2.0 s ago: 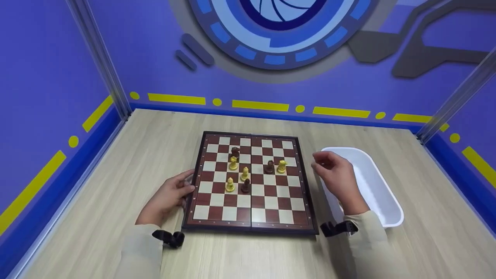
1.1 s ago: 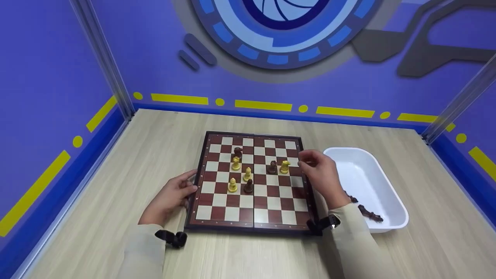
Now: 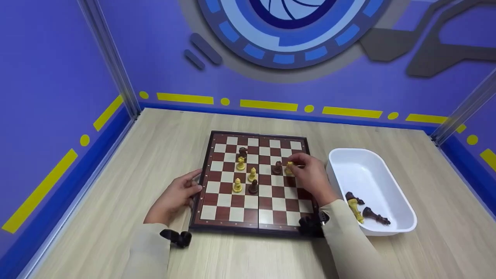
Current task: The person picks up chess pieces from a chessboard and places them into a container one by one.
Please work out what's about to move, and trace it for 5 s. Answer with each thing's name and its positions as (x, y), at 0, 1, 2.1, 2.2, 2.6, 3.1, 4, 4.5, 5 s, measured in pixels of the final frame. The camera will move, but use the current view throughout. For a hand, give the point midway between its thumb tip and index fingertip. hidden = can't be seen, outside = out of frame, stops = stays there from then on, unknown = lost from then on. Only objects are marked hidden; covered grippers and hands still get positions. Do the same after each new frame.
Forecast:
yellow chess knight: (289, 168) (290, 169) (299, 168) (301, 168) (311, 169) (321, 169) (339, 168) (345, 171) (346, 175)
right hand: (291, 165) (294, 165) (303, 166) (306, 166) (315, 167) (325, 167) (343, 165) (349, 169) (350, 173)

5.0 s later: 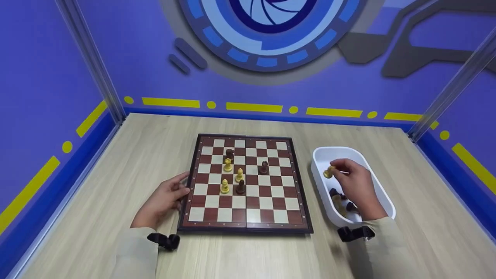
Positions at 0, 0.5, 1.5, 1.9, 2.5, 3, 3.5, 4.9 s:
right hand: (333, 169) (333, 173) (333, 174) (329, 172) (323, 168) (314, 165) (303, 164) (278, 167)

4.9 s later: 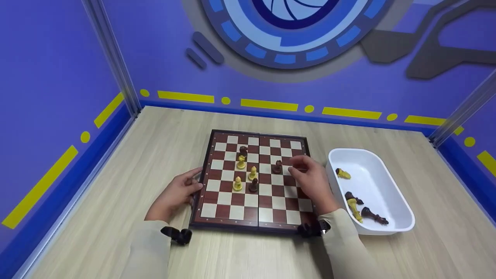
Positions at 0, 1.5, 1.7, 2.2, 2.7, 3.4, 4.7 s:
dark brown chess knight: (277, 167) (277, 168) (277, 168) (278, 169) (283, 170) (296, 169) (323, 171)
right hand: (292, 167) (280, 165) (281, 165) (284, 164) (289, 165) (301, 166) (327, 168)

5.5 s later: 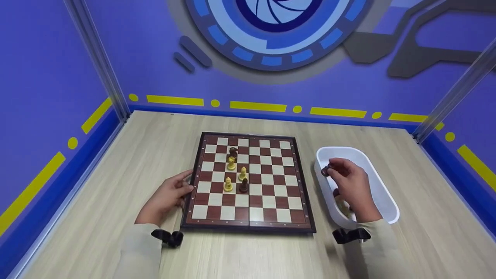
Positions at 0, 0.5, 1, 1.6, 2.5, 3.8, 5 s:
right hand: (330, 168) (335, 170) (337, 170) (335, 170) (321, 170) (294, 173) (266, 179)

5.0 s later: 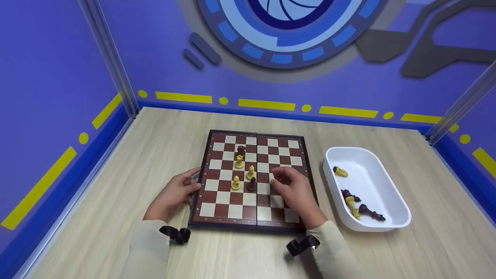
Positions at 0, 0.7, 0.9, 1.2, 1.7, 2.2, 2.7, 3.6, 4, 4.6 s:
dark brown chess bishop: (252, 185) (252, 185) (252, 185) (251, 186) (252, 186) (262, 182) (278, 179) (307, 174) (320, 171) (334, 170)
right hand: (274, 179) (260, 181) (256, 182) (254, 182) (256, 181) (267, 178) (282, 175) (311, 170) (325, 168) (339, 167)

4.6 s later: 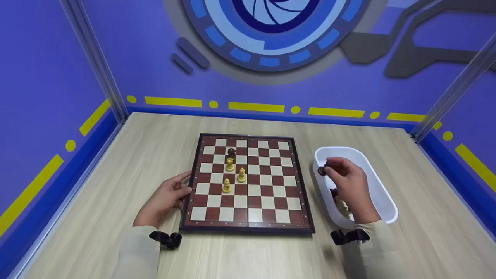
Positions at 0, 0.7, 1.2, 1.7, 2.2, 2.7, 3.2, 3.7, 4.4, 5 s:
dark brown chess bishop: (322, 170) (329, 172) (330, 175) (333, 188) stops
right hand: (328, 166) (334, 167) (334, 170) (335, 172) (331, 171) (321, 171) (308, 171) (297, 171) (283, 172) (271, 174)

